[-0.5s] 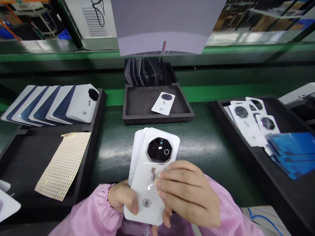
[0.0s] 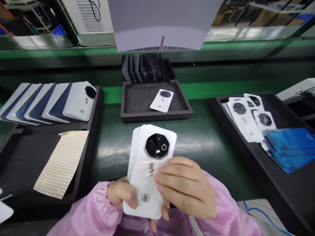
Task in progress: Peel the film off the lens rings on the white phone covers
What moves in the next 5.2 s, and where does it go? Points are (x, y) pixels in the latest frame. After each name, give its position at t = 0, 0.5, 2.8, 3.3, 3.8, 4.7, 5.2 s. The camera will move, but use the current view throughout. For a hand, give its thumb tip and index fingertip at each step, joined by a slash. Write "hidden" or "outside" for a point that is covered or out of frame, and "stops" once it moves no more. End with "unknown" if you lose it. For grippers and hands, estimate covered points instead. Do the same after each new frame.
fanned stack of white phone covers: (147, 169) (146, 168) hidden (141, 162) (148, 163) hidden hidden
white phone cover with black lens ring: hidden hidden hidden (150, 163) (160, 169) hidden hidden
small clear film: (151, 168) (149, 165) hidden hidden hidden (154, 158) (153, 158)

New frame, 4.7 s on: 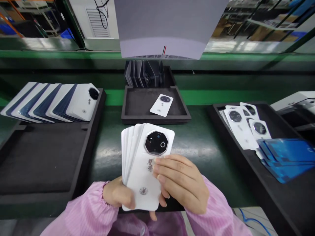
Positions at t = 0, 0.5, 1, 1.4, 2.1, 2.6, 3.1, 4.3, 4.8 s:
fanned stack of white phone covers: hidden hidden (143, 167) (147, 169) (130, 160) (148, 166) (144, 163) (145, 166) (147, 168)
white phone cover with black lens ring: hidden hidden (150, 168) (157, 172) (156, 169) hidden hidden hidden hidden
white phone cover with black lens ring: hidden hidden hidden hidden (136, 157) (157, 168) (151, 163) (151, 167) (152, 169)
small clear film: (151, 159) (151, 159) (154, 154) hidden hidden hidden (160, 148) (153, 160) (154, 158)
right hand: (164, 189)/(157, 182) (163, 190)/(158, 181) (162, 178)/(158, 170) (167, 146)/(166, 132) (154, 143)/(154, 141) (170, 145)/(175, 142) (165, 155)/(164, 160) (166, 190)/(163, 185) (172, 187)/(164, 184)

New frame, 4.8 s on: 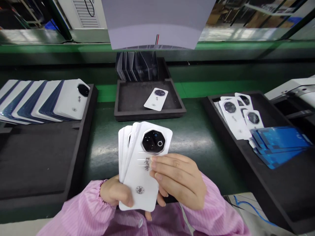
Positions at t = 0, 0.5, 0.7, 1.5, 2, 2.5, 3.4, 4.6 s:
fanned stack of white phone covers: (140, 165) (141, 166) (142, 166) (104, 151) (140, 165) (141, 166) (142, 168) (144, 168)
white phone cover with black lens ring: (147, 166) (148, 166) (149, 167) (158, 150) (161, 159) (165, 171) hidden hidden
small clear film: (146, 156) (147, 152) hidden hidden hidden hidden (147, 161) (153, 156)
right hand: (164, 184)/(156, 181) (162, 172)/(155, 169) (162, 151)/(159, 143) (169, 129)/(168, 128) (158, 138)/(160, 132) (164, 138)/(167, 135) (163, 188)/(158, 189) (163, 183)/(157, 175)

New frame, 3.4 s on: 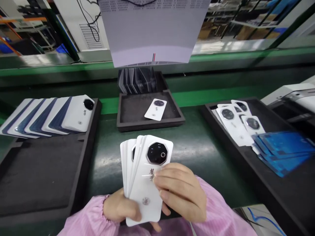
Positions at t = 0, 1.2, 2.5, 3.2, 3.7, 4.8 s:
small clear film: (150, 170) (155, 166) hidden hidden hidden hidden
left hand: (137, 225)/(164, 217) (147, 223)/(167, 207) (145, 225)/(170, 204) (150, 228)/(171, 208) (147, 224)/(165, 204) (149, 225)/(166, 204)
right hand: (165, 198)/(162, 199) (166, 193)/(159, 185) (170, 197)/(160, 188) (164, 187)/(167, 187) (165, 188)/(165, 188) (156, 183)/(158, 171)

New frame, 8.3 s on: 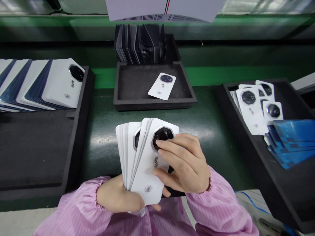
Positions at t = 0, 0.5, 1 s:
right hand: (155, 168)/(159, 157) (158, 176)/(160, 165) (159, 166)/(161, 165)

